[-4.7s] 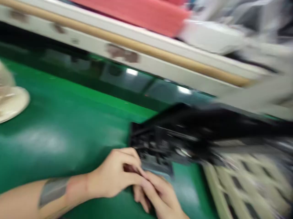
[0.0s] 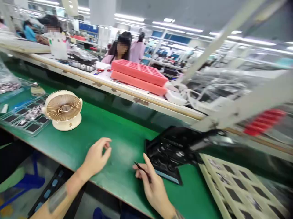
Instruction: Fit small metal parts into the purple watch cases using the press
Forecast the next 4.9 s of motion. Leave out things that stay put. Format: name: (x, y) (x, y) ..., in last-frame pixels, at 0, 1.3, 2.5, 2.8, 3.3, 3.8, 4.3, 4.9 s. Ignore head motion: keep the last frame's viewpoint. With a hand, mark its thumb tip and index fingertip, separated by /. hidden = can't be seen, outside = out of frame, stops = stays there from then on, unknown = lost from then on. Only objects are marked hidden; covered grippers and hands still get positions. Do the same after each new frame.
black tweezers: (143, 171) (89, 127) (104, 126) (107, 130) (111, 150) (112, 151) (111, 155) (111, 155)
left hand: (109, 147)/(112, 143) (99, 186)/(102, 179) unknown
right hand: (142, 171)/(140, 157) (86, 129)/(87, 124) (102, 128)/(100, 126) (105, 131)/(105, 135) (113, 149)/(109, 156) (111, 151)/(108, 152) stops

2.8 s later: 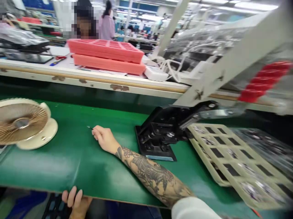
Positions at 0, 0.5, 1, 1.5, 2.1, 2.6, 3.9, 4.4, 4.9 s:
black tweezers: (92, 129) (99, 153) (101, 154) (100, 158) (100, 158) (101, 155) (102, 153) hidden hidden
left hand: (94, 179)/(87, 177) (90, 174)/(91, 161) (96, 148)/(98, 149) (99, 153)/(98, 151) (101, 157)/(100, 154) (102, 154)/(102, 154) (101, 153)/(99, 159) unknown
right hand: (90, 132)/(92, 135) (100, 153)/(98, 160) (100, 154)/(97, 154) (101, 155)/(97, 159) (103, 154)/(97, 157) (102, 155)/(101, 158) (100, 155)/(99, 150) unknown

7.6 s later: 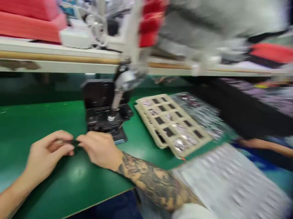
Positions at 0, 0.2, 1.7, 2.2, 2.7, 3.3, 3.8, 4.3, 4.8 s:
black tweezers: (74, 142) (72, 141) (66, 139) (70, 142) (74, 144) (75, 142) stops
left hand: (70, 146)/(69, 142) (71, 139)/(68, 143) (67, 141)/(69, 146) unknown

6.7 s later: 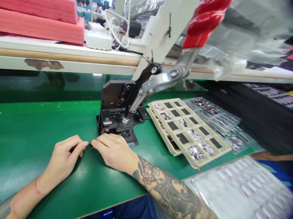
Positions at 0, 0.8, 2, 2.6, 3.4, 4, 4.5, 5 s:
left hand: (87, 142)/(82, 155) (90, 141)/(88, 150) (87, 151)/(86, 154) (90, 144)/(87, 152) (89, 142)/(87, 150) (87, 141)/(83, 152) (89, 141)/(90, 145) (89, 143)/(89, 152)
right hand: (95, 145)/(93, 144) (97, 143)/(92, 139) (96, 148)/(89, 147) (97, 144)/(91, 140) (99, 143)/(91, 143) (96, 146)/(90, 142) (92, 146)/(92, 150) (91, 147)/(93, 156)

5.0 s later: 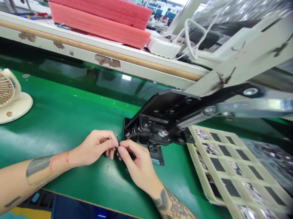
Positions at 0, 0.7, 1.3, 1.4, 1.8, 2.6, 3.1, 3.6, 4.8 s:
black tweezers: (119, 146) (118, 147) (122, 139) (120, 140) (122, 147) (120, 142) (118, 142) (117, 146) (118, 142)
left hand: (120, 141)/(116, 149) (119, 138)/(116, 147) (120, 143)/(119, 138) (119, 140)/(116, 135) (119, 147)/(123, 148) (120, 141)/(114, 143) (119, 139)/(113, 141) (119, 145)/(119, 145) (121, 143)/(118, 138)
right hand: (119, 146)/(118, 155) (118, 149)/(118, 152) (124, 143)/(120, 139) (125, 144)/(120, 140) (125, 144)/(121, 148) (119, 146)/(120, 140) (120, 147)/(120, 142) (118, 150)/(118, 144) (123, 146)/(118, 142)

